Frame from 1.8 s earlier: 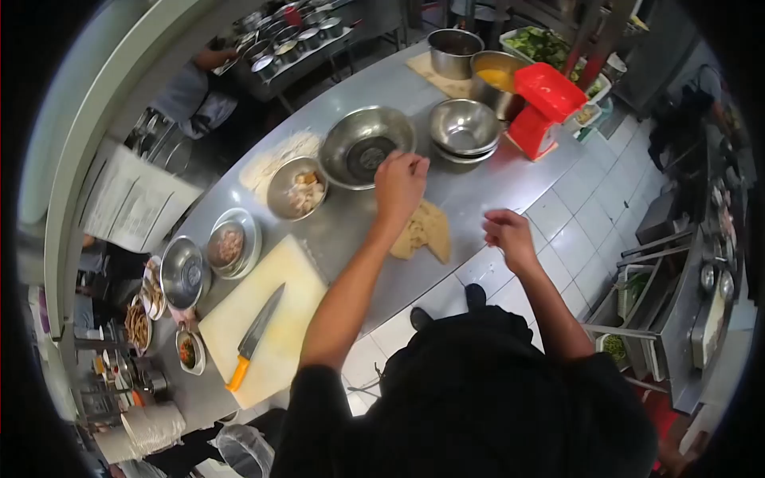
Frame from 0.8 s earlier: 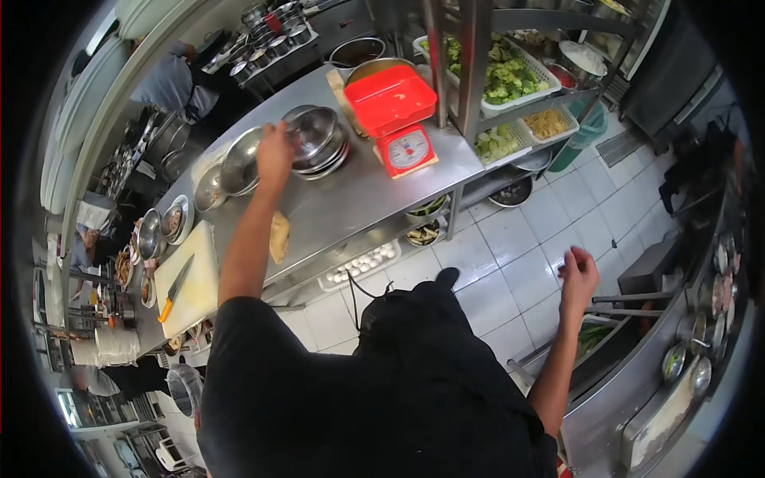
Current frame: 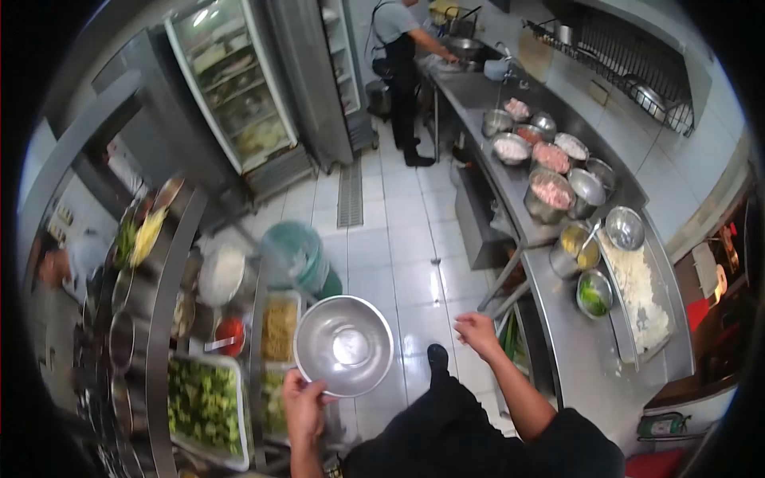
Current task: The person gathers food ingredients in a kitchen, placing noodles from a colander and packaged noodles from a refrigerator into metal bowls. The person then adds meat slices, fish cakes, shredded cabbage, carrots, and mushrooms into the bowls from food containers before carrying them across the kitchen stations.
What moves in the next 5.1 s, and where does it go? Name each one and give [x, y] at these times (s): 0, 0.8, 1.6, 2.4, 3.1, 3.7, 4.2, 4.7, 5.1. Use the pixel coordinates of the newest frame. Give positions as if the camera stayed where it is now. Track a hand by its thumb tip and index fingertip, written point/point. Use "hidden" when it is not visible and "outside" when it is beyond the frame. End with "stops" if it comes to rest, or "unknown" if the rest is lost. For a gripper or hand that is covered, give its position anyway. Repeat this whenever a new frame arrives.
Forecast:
small stainless steel bowl: [343, 345] [352, 148] [421, 59] [476, 76] [485, 76] [487, 77] [488, 75] [485, 77] [485, 81]
left hand: [323, 382]/[313, 375] [340, 175]/[335, 175] [406, 65]/[404, 64] [460, 80]/[461, 85] [469, 84]/[469, 87] [471, 86]/[471, 89] [483, 79]/[484, 82] [482, 43]/[481, 44] [475, 78]/[475, 83]
right hand: [457, 326]/[457, 321] [429, 143]/[429, 142] [457, 85]/[457, 88] [481, 88]/[484, 88] [488, 87]/[490, 88] [490, 87]/[492, 89] [488, 86]/[490, 87] [485, 88]/[486, 90] [483, 92]/[486, 94]

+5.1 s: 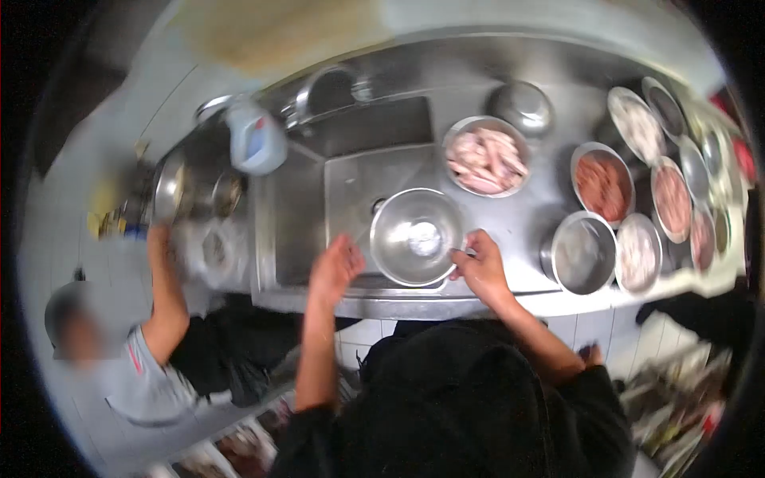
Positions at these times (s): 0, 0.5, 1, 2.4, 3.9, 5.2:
small stainless steel bowl: [418, 237] [456, 264] [490, 324] [610, 364] [656, 377] [623, 382]
left hand: [339, 238]/[349, 239] [414, 285]/[408, 278] [448, 336]/[443, 328] [567, 375]/[561, 361] [658, 353]/[654, 346] [603, 401]/[597, 400]
right hand: [453, 252]/[463, 248] [499, 285]/[503, 274] [525, 349]/[524, 340] [623, 384]/[628, 372] [652, 397]/[653, 394] [643, 370]/[646, 356]

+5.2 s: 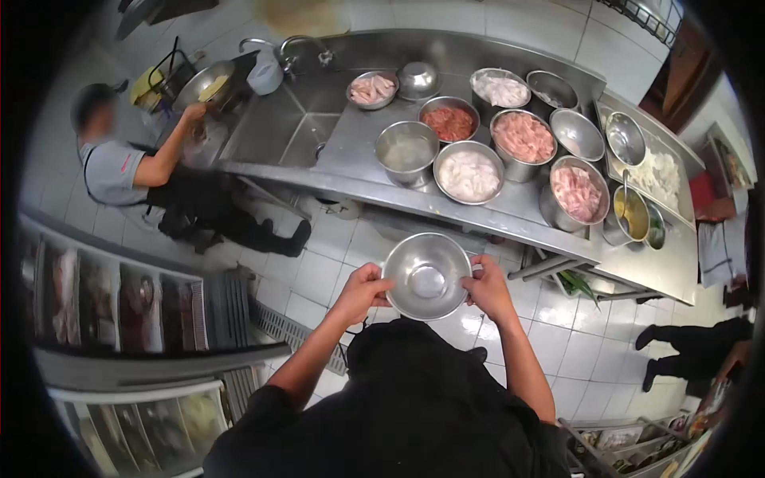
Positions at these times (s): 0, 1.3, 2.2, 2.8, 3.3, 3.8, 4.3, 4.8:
small stainless steel bowl: [427, 276] [594, 362] [642, 327] [620, 330] [622, 336] [619, 341] [609, 339] [550, 329]
left hand: [392, 281]/[386, 278] [577, 355]/[578, 348] [639, 314]/[634, 312] [615, 354]/[609, 343] [617, 355]/[612, 343] [611, 363]/[607, 351] [596, 364]/[589, 351] [539, 351]/[531, 335]
right hand: [463, 281]/[469, 266] [593, 384]/[591, 381] [632, 350]/[632, 348] [619, 348]/[620, 342] [620, 354]/[623, 348] [617, 359]/[619, 352] [611, 352]/[614, 344] [562, 344]/[567, 333]

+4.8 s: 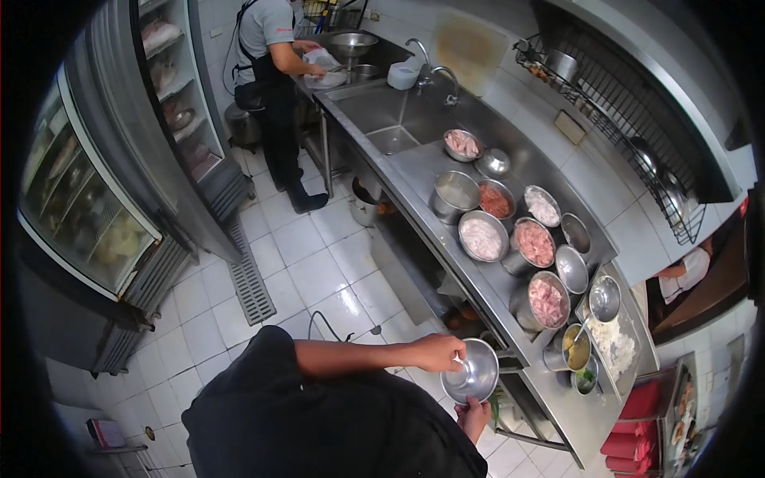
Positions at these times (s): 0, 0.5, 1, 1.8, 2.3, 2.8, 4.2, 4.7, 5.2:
small stainless steel bowl: [471, 372] [431, 319] [405, 287] [421, 294] [419, 292] [419, 290] [421, 303] [423, 303] [388, 298]
left hand: [459, 370]/[458, 358] [403, 320]/[401, 310] [385, 300]/[380, 292] [403, 300]/[396, 291] [403, 303]/[396, 293] [402, 298]/[394, 290] [422, 146]/[417, 144] [442, 225]/[439, 220] [367, 281]/[362, 282]
right hand: [469, 398]/[476, 395] [444, 347]/[451, 344] [427, 308]/[432, 304] [442, 312]/[446, 309] [440, 314]/[443, 310] [439, 312]/[443, 307] [440, 322]/[445, 316] [442, 321]/[446, 316] [409, 311]/[414, 305]

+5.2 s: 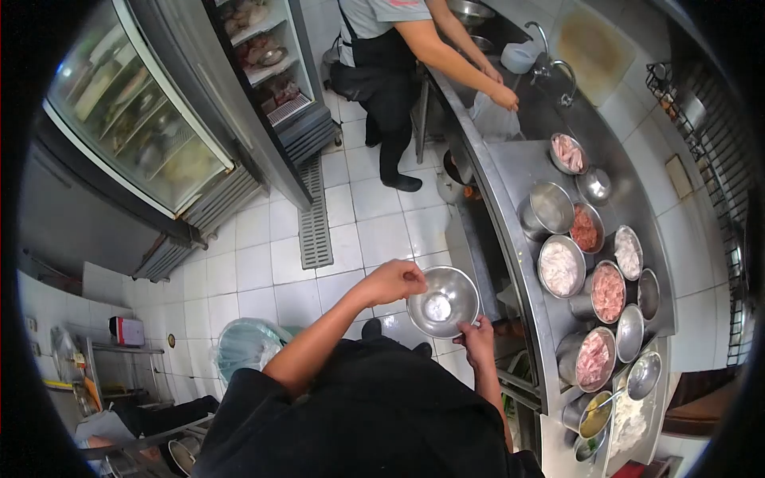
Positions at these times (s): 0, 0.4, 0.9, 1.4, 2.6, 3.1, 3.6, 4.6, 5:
small stainless steel bowl: [443, 302] [415, 273] [360, 244] [305, 216] [200, 235] [191, 236] [202, 193] [265, 97] [322, 82]
gray solid refrigerator door: [239, 102] [239, 102] [239, 102] [239, 102] [224, 72] [236, 78] [252, 68] [263, 38] [263, 38]
left hand: [426, 289]/[422, 286] [383, 272]/[374, 261] [329, 251]/[325, 246] [283, 235]/[276, 233] [197, 261]/[191, 265] [187, 262]/[183, 266] [193, 217]/[189, 219] [244, 106]/[243, 104] [300, 85]/[299, 83]
right hand: [460, 324]/[467, 318] [436, 296]/[444, 290] [384, 259]/[392, 258] [373, 221]/[371, 216] [226, 101]/[239, 67] [225, 101]/[236, 68] [235, 95]/[247, 68] [340, 59]/[359, 54] [480, 81]/[498, 84]

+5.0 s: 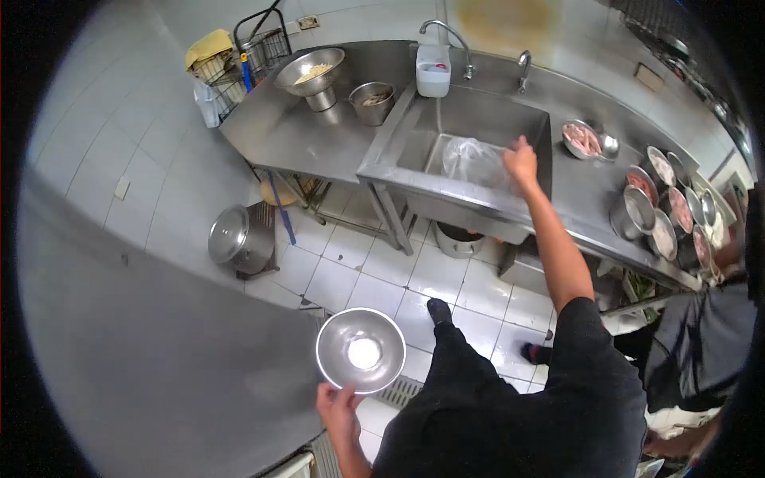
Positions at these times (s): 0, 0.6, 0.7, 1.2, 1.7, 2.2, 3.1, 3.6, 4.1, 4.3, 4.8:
small stainless steel bowl: [360, 350] [331, 197] [333, 183] [322, 139] [309, 110] [289, 108] [302, 96] [310, 92] [306, 102] [307, 102] [321, 95]
large handful of yellow noodles: hidden hidden hidden hidden [297, 63] [310, 77] [291, 30] [296, 66] [306, 101] [307, 102] [316, 96]
small handful of yellow noodles: hidden hidden hidden hidden hidden hidden hidden hidden hidden [303, 59] [323, 80]
left hand: [349, 389]/[339, 386] [322, 220]/[313, 219] [321, 202]/[314, 202] [308, 152]/[304, 152] [295, 121]/[293, 122] [279, 119]/[277, 120] [292, 107]/[289, 108] [300, 102]/[296, 103] [288, 110]/[290, 108] [286, 108]/[284, 106] [300, 99]/[300, 97]
right hand: [504, 149]/[519, 137] [480, 129]/[480, 129] [490, 146]/[488, 145] [508, 154]/[508, 154] [316, 67]/[318, 53] [313, 81]/[308, 76] [293, 22]/[297, 21] [304, 68]/[312, 63] [309, 94]/[316, 94] [297, 60]/[300, 64] [321, 78]/[329, 79]

